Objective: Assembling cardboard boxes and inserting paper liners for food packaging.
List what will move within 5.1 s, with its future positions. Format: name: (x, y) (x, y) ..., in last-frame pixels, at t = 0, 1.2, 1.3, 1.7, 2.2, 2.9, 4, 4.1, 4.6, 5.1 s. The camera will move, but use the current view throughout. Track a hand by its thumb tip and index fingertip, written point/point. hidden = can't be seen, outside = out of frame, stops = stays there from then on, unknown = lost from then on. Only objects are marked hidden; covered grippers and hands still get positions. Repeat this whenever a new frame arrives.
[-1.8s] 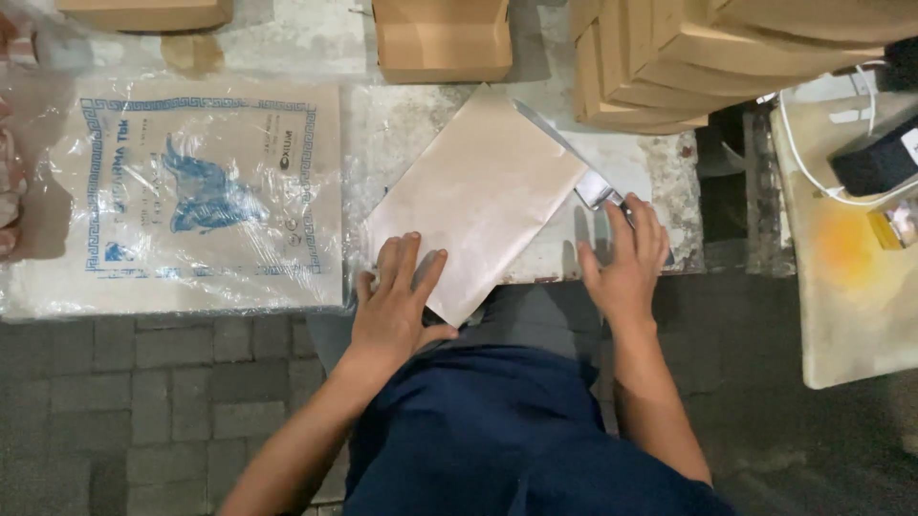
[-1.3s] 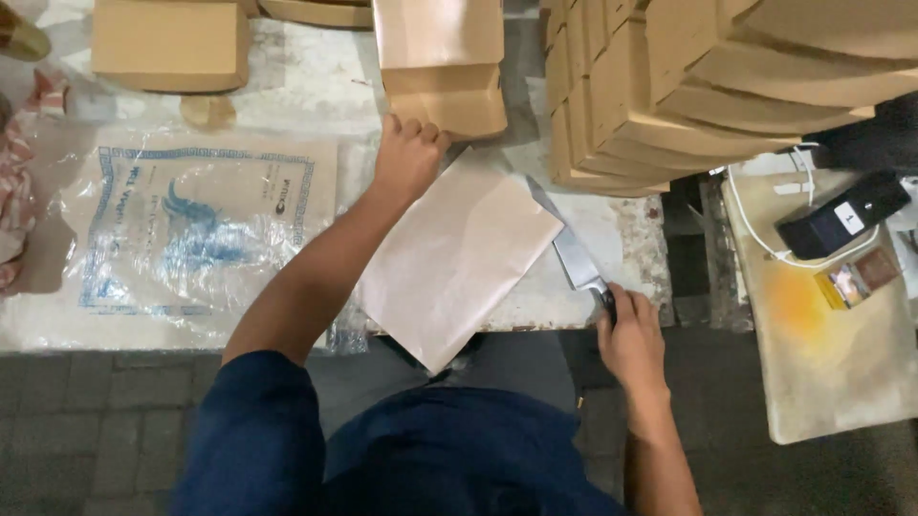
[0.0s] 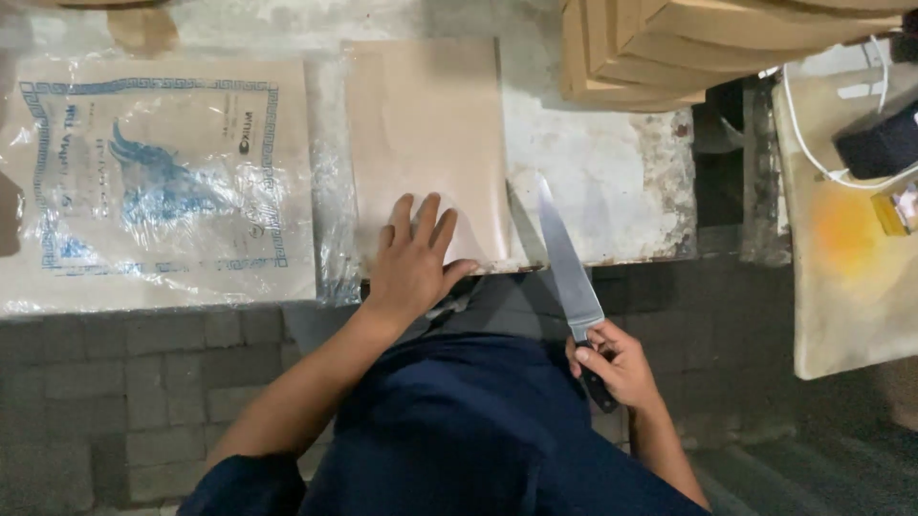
chef's knife with black handle: (577, 294) (516, 299) (513, 295) (521, 289) (535, 283) (541, 286) (532, 278) (530, 264) (527, 286) (526, 264)
large brown paper sheets: (426, 151) (440, 164) (444, 159) (443, 157) (447, 160) (453, 223) (452, 236) (450, 228) (449, 247) (449, 250)
left hand: (475, 268)/(452, 213) (529, 237)/(519, 175) (535, 242)/(525, 178) (534, 242)/(529, 179) (533, 249)/(526, 179) (514, 234)/(509, 181) (519, 213)/(521, 160) (518, 213)/(519, 160) (512, 237)/(523, 186) (513, 246)/(526, 195)
right hand: (570, 350)/(568, 328) (518, 331)/(513, 327) (512, 319)/(508, 320) (518, 310)/(511, 314) (527, 315)/(522, 324) (529, 313)/(517, 313) (522, 309)/(512, 303) (518, 298)/(507, 290) (518, 330)/(514, 327) (515, 308)/(511, 303)

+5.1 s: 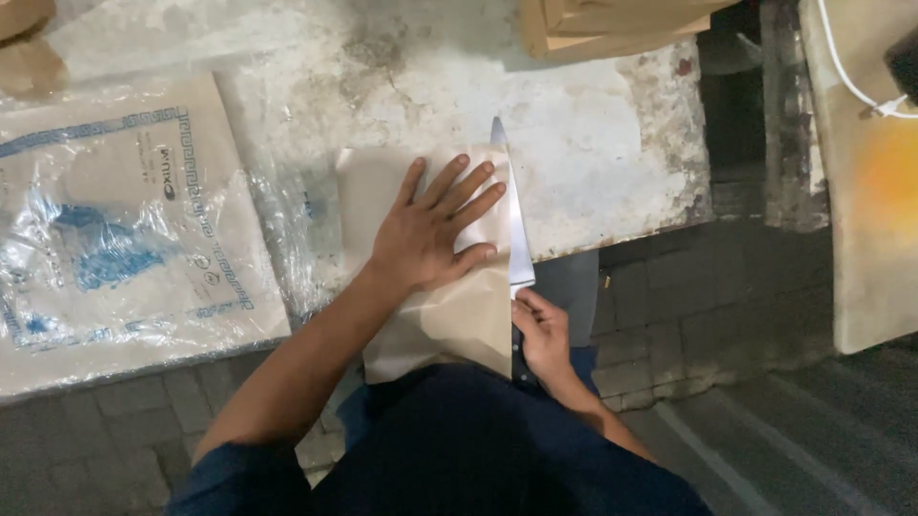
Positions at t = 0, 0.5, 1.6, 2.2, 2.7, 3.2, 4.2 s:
chef's knife with black handle: (519, 258) (597, 263) (527, 261) (559, 267) (521, 206) (444, 182) (469, 115)
large brown paper sheets: (429, 262) (430, 264) (431, 280) (428, 298) (376, 319) (109, 143) (107, 154)
left hand: (494, 256)/(503, 192) (455, 216)/(464, 167) (414, 234)/(423, 206) (412, 297)/(425, 242) (310, 324)/(292, 264) outside (166, 216)/(167, 201)
right hand: (513, 308)/(508, 303) (585, 315)/(583, 302) (506, 322)/(510, 291) (509, 325)/(525, 305) (503, 279)/(509, 239) (493, 248)/(505, 190) (497, 160)/(493, 135)

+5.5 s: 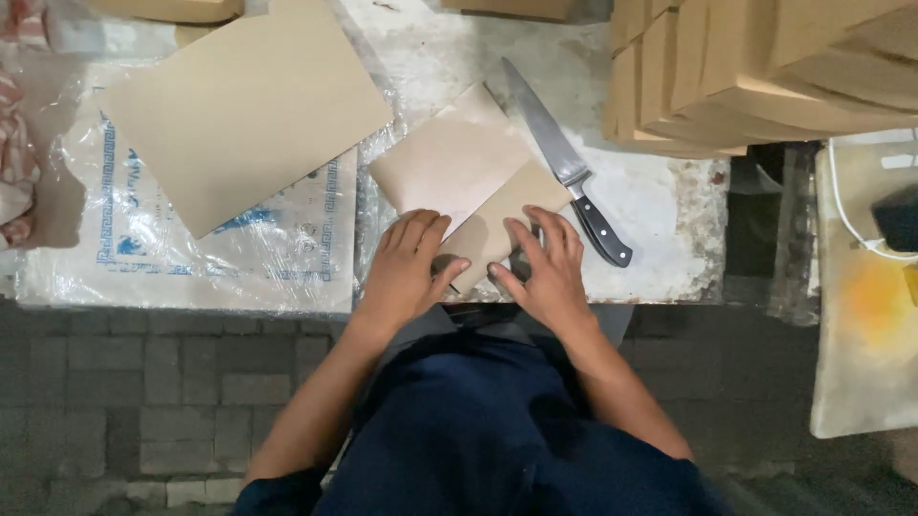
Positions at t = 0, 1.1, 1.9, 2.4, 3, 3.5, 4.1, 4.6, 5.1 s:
left hand: (466, 262)/(450, 218) (440, 234)/(445, 225) (453, 246)/(444, 224) (459, 264)/(442, 223) (459, 266)/(443, 226) (460, 266)/(443, 224) (460, 265)/(443, 224) (460, 266)/(443, 224) (462, 281)/(443, 225)
right hand: (489, 265)/(508, 221) (471, 250)/(496, 207) (469, 250)/(495, 204) (514, 231)/(550, 184) (572, 196)/(577, 174) (467, 271)/(500, 221) (474, 268)/(511, 211) (496, 275)/(527, 204) (542, 222)/(575, 184)

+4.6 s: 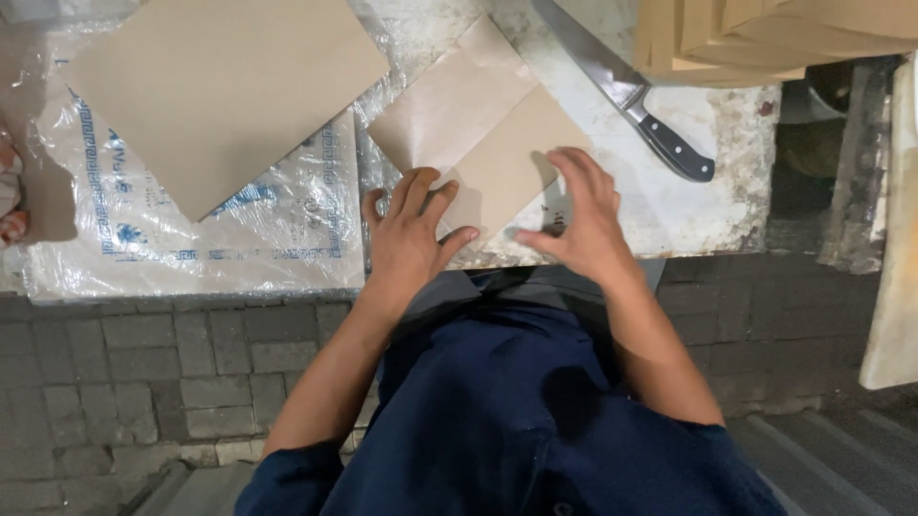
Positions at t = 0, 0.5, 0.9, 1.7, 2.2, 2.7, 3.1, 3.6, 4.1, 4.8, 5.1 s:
folded brown paper sheet: (476, 129) (477, 129) (474, 134) (490, 172) (495, 176) (516, 170) (535, 174) (530, 183) (527, 182) (516, 178) (512, 180)
left hand: (476, 229)/(453, 185) (478, 245)/(454, 186) (477, 246)/(453, 186) (471, 270)/(450, 205) (434, 165)/(417, 119) (466, 208)/(473, 194) (496, 244)/(492, 238) (500, 263)/(492, 241) (500, 264)/(498, 232) (490, 241)/(499, 217) (491, 243)/(498, 217)
right hand: (515, 236)/(546, 154) (563, 172)/(600, 126) (542, 186)/(574, 137) (567, 205)/(594, 159) (492, 254)/(505, 198) (496, 232)/(502, 177) (519, 229)/(517, 178) (583, 203)/(605, 168) (514, 218)/(523, 178) (516, 206)/(478, 166) (568, 163)/(538, 119)

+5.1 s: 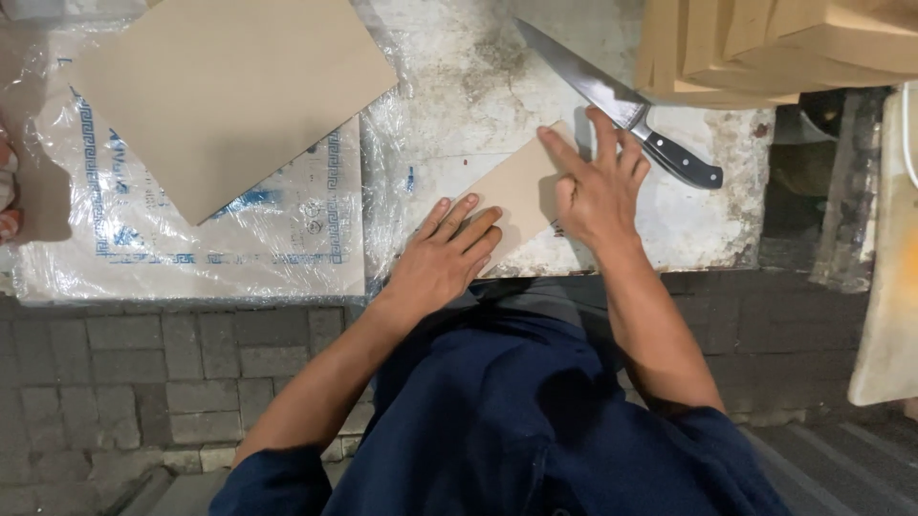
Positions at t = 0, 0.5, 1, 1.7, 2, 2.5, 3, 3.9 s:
chef's knife with black handle: (621, 105) (621, 105) (621, 105) (621, 105) (626, 110) (633, 248) (599, 302) (587, 300)
folded brown paper sheet: (516, 193) (506, 200) (511, 202) (522, 203) (495, 165) (479, 135) (482, 137) (500, 171)
left hand: (493, 255)/(501, 230) (491, 258)/(492, 223) (480, 264)/(461, 215) (547, 256)/(539, 192) (488, 220)/(518, 172) (527, 228)/(507, 137) (522, 234)/(511, 129) (522, 260)/(531, 164)
right hand: (571, 179)/(543, 135) (536, 198)/(511, 156) (567, 194)/(609, 133) (664, 203)/(710, 162) (640, 173)/(667, 134) (636, 303)/(629, 297) (608, 354)/(617, 336) (592, 346)/(601, 326)

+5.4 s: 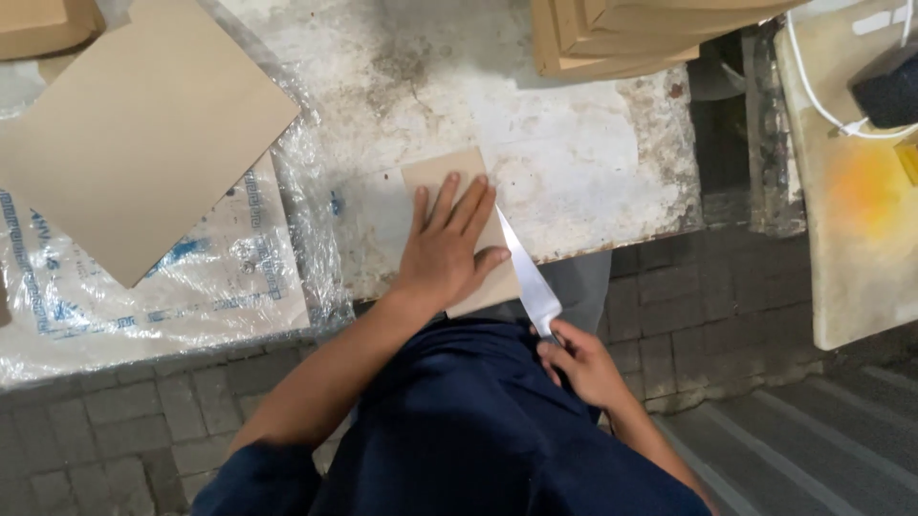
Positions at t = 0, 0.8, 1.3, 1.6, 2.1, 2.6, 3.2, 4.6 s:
chef's knife with black handle: (535, 291) (572, 230) (561, 219) (549, 192) (479, 201) (331, 302) stops
open cardboard food box: hidden hidden hidden hidden outside outside (373, 151) (362, 208)
small brown paper liner: hidden hidden hidden (425, 228) (320, 164) (139, 269) (359, 190) (423, 234)
left hand: (504, 244)/(488, 179) (489, 217)/(477, 162) (464, 230)/(445, 150) (434, 211)/(420, 141) (324, 171)/(289, 153) (106, 314)/(142, 306) (433, 219)/(444, 184) (407, 272)/(397, 276)
right hand: (538, 338)/(543, 345) (544, 295)/(540, 288) (564, 280)/(582, 251) (571, 236)/(580, 212) (543, 218)/(566, 169) outside (485, 261)/(481, 261) (486, 226)/(480, 221)

